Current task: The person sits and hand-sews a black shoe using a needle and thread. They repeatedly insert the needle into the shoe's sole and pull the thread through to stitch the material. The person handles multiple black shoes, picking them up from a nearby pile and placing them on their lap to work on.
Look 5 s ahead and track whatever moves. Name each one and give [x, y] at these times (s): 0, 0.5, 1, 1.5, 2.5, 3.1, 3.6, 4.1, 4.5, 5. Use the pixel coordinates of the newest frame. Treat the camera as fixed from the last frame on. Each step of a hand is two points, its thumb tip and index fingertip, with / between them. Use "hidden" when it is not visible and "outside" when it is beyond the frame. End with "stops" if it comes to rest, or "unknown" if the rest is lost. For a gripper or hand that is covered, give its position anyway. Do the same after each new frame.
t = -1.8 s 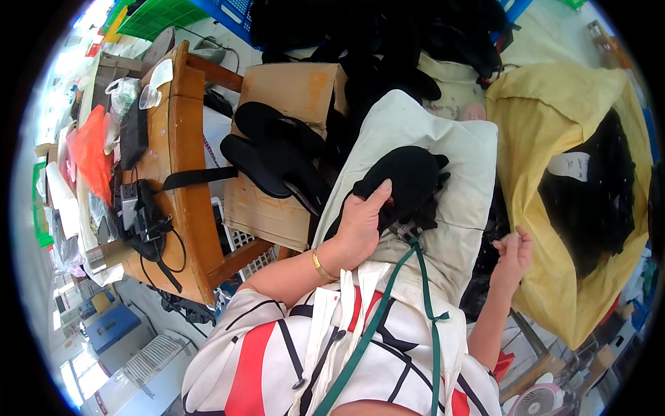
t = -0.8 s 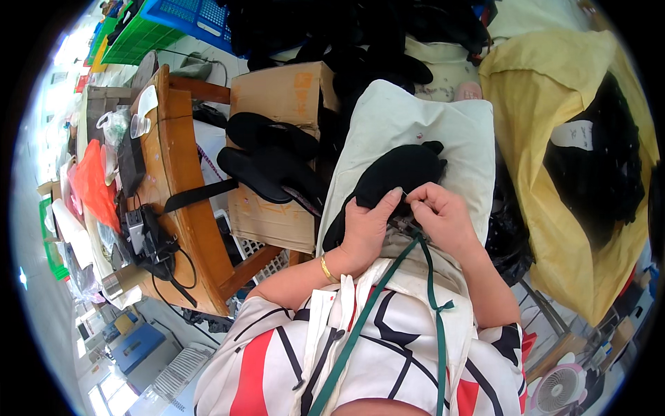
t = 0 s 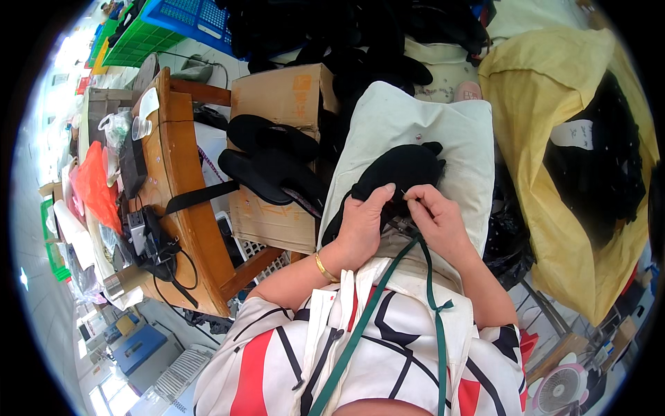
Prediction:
black cloth shoe: [384, 183] [376, 189] [375, 175] [423, 178] [416, 180] stops
sewing needle with black thread: [403, 196] [396, 182] [437, 204] [475, 209] [428, 217] [428, 215] [437, 225] [435, 224] [435, 223] [425, 209]
small black bow with rhinestone: hidden hidden [415, 203] [415, 194] [419, 212] [422, 211] [427, 222] [426, 221] [427, 220] [418, 219]
left hand: [390, 186]/[395, 185] [402, 199]/[406, 188] [425, 218]/[410, 213] [430, 198]/[419, 198] [412, 206]/[417, 211] [416, 208]/[421, 211] [429, 227]/[429, 222] [428, 225]/[430, 221] [427, 224]/[430, 222] [425, 219]/[426, 219]
right hand: [413, 204]/[409, 196] [408, 199]/[410, 193] [434, 201]/[438, 205] [487, 201]/[479, 202] [437, 229]/[434, 219] [438, 227]/[434, 219] [436, 229]/[434, 231] [435, 230]/[434, 230] [434, 234]/[433, 220] [451, 212]/[443, 187]

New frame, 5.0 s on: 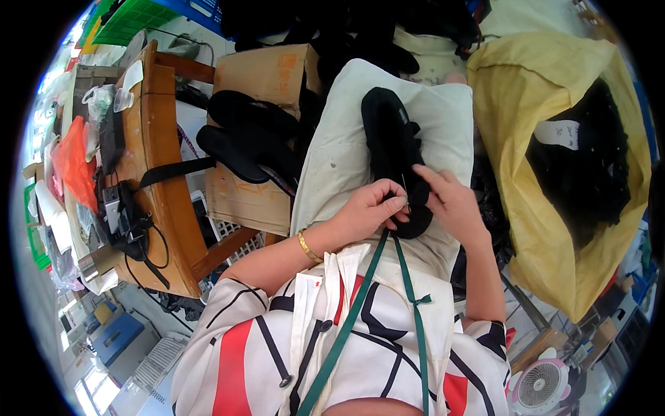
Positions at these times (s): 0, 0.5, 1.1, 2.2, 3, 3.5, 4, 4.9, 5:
sewing needle with black thread: [404, 189] [401, 186] [389, 201] [422, 195] [382, 205] [365, 198] [377, 175] [379, 209] [379, 209]
small black bow with rhinestone: [396, 199] [392, 195] [380, 203] [380, 212] [379, 210] [375, 211] stops
left hand: [403, 199]/[405, 200] [396, 196]/[397, 196] [383, 210]/[383, 203] [361, 217]/[373, 211] [366, 219]/[371, 210] [365, 220]/[370, 213] [360, 218]/[368, 210] [365, 212]/[363, 206] [366, 212]/[363, 206]
right hand: [430, 194]/[423, 168] [412, 197]/[414, 191] [391, 206]/[395, 203] [435, 202]/[431, 199] [393, 214]/[391, 206] [380, 201]/[383, 193] [380, 179]/[381, 181] [391, 218]/[388, 210] [391, 220]/[388, 211]

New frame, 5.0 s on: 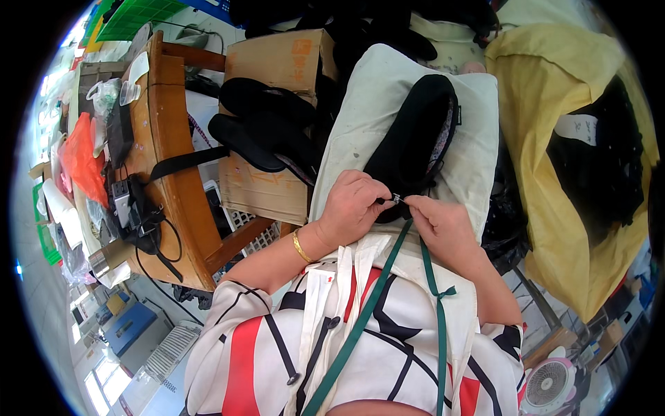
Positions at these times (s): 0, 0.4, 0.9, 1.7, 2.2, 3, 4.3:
black cloth shoe: [414, 147] [413, 146] [412, 145] [415, 141] [415, 147] [410, 148] [394, 149]
sewing needle with black thread: [402, 201] [401, 200] [399, 196] [404, 173] [519, 116] [548, 130] hidden
small black bow with rhinestone: [396, 199] [396, 198] [395, 195] [400, 201] [400, 199] [400, 191] [381, 112]
left hand: [388, 204]/[386, 197] [385, 204]/[386, 198] [389, 203]/[387, 193] [385, 210]/[392, 199] [389, 204]/[394, 195] [379, 214]/[357, 196] [370, 112]/[372, 135]
right hand: [415, 212]/[412, 203] [415, 214]/[411, 202] [406, 208]/[410, 208] [407, 163]/[407, 171] [552, 70]/[525, 54] [584, 116]/[570, 101] [387, 115]/[393, 106]

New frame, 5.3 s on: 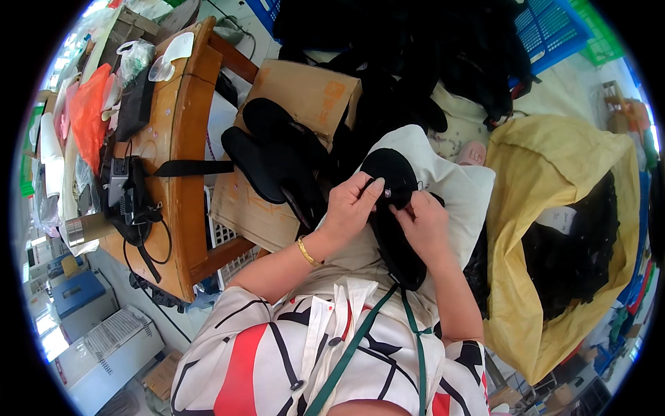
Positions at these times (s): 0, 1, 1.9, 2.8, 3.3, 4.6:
sewing needle with black thread: hidden [416, 180] [405, 182] [430, 192] [413, 250] [451, 233]
small black bow with rhinestone: [388, 192] [390, 194] [387, 202] [388, 203] [389, 200] [367, 186]
left hand: [380, 183]/[377, 195] [387, 206]/[383, 187] [382, 209]/[377, 200] [388, 207]/[384, 192] [385, 208]/[383, 192] [377, 189]/[366, 193]
right hand: [396, 207]/[410, 210] [402, 209]/[415, 182] [398, 208]/[398, 197] [429, 193]/[429, 196] [427, 246]/[417, 263] [449, 233]/[445, 234]

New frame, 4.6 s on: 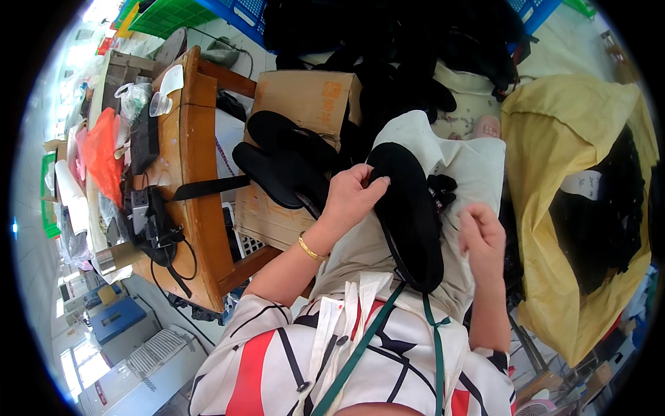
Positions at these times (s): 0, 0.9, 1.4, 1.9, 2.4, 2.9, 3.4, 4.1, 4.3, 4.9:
black cloth shoe: [407, 216] [405, 219] [395, 216] [402, 218] [404, 218] [394, 217] [402, 223] [411, 218] [410, 216] [415, 220]
sewing needle with black thread: [465, 214] [398, 190] [397, 191] [399, 190] [398, 190] [396, 186] [385, 169] [502, 171] [438, 166] [457, 156]
small black bow with rhinestone: [374, 179] [380, 178] [387, 184] [387, 183] [386, 183] [387, 184] [379, 175] [386, 172] [385, 182] [400, 184]
left hand: [384, 180]/[375, 186] [388, 180]/[375, 188] [389, 179]/[385, 186] [389, 179]/[386, 185] [389, 179]/[387, 184] [387, 176]/[385, 183] [386, 178]/[385, 184] [392, 175]/[377, 185] [385, 184]/[371, 195] [400, 196]/[403, 168]
right hand: [463, 215]/[460, 216] [410, 203]/[407, 197] [402, 199]/[406, 194] [407, 196]/[409, 194] [407, 195]/[408, 191] [402, 190]/[405, 183] [394, 171]/[396, 172] [513, 175]/[516, 169] [439, 184]/[436, 173] [459, 157]/[459, 157]

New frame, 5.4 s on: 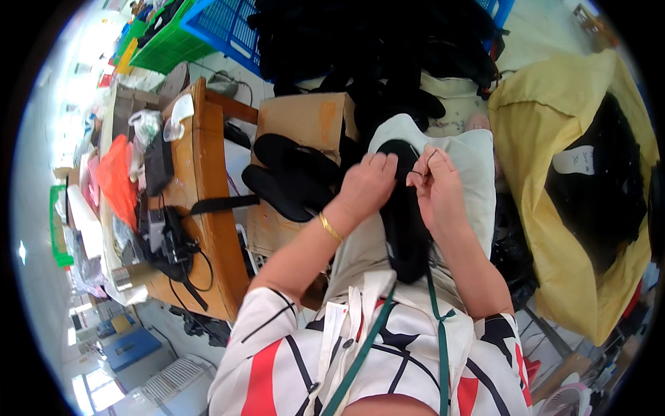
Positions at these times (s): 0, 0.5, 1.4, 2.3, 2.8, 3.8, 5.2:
black cloth shoe: [403, 212] [408, 249] [406, 246] [410, 241] [405, 238] [400, 242] [414, 238]
sewing needle with black thread: [417, 174] [458, 217] [428, 205] [508, 219] [517, 249] [425, 203] [599, 199]
small black bow with rhinestone: [411, 196] [426, 209] [423, 204] [419, 197] [421, 192] [423, 196] hidden
left hand: [393, 177]/[396, 160] [419, 217]/[433, 204] [421, 214]/[414, 212] [418, 206]/[406, 209] [423, 205]/[416, 191] [419, 199]/[415, 201] [436, 204]/[432, 203]
right hand: [431, 150]/[421, 164] [466, 208]/[458, 217] [441, 209]/[441, 208] [514, 212]/[512, 214] [535, 253]/[530, 255] [436, 209]/[436, 205] [593, 198]/[589, 195]

